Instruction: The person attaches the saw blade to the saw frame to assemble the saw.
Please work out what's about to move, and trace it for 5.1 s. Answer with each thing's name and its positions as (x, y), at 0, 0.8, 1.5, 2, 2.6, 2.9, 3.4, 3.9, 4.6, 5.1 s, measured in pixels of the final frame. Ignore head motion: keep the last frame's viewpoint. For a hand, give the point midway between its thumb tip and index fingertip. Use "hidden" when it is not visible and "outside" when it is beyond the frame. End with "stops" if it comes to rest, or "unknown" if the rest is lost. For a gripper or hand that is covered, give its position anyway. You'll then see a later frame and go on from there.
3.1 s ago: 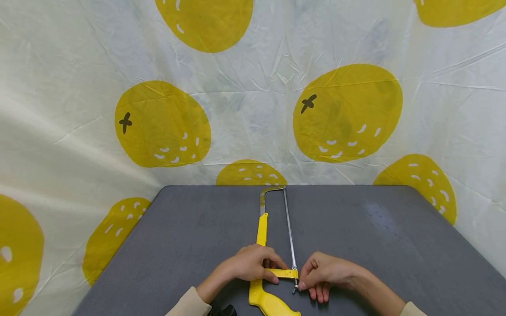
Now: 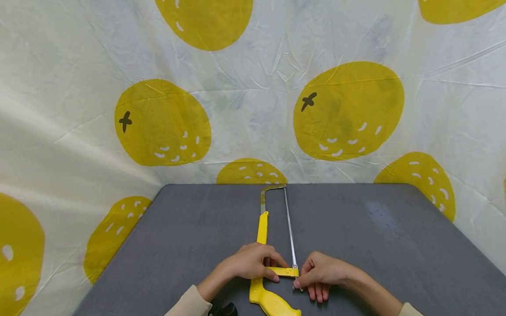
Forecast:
small metal wing nut: (297, 288) (297, 289) (298, 288) (297, 288) (296, 287) (296, 288) (303, 298) (305, 301) (308, 300) (307, 294)
right hand: (306, 291) (307, 291) (307, 291) (307, 292) (308, 290) (308, 290) (308, 292) (308, 298) (314, 303) (316, 300)

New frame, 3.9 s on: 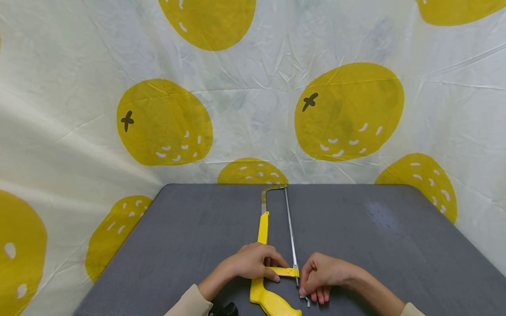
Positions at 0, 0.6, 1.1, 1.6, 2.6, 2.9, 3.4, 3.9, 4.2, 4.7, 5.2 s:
small metal wing nut: (306, 300) (308, 299) (308, 294) (309, 296) (310, 293) (310, 294) (305, 290) (299, 288) stops
right hand: (309, 298) (314, 303) (317, 300) (316, 299) (316, 294) (315, 295) (313, 292) (308, 291) (307, 289) stops

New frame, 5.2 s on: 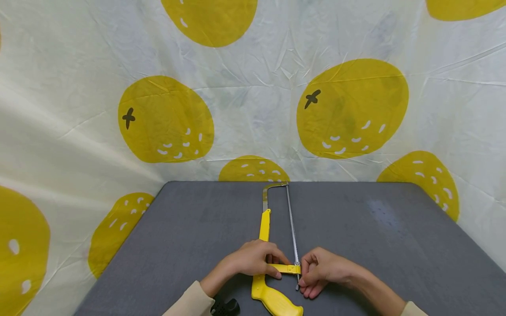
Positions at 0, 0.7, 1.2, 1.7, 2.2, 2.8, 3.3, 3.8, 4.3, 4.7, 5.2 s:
small metal wing nut: (298, 287) (297, 287) (301, 289) (304, 291) (309, 295) (305, 291) (300, 286) stops
right hand: (308, 284) (308, 285) (312, 288) (314, 291) (315, 297) (315, 294) (310, 289) (306, 289) stops

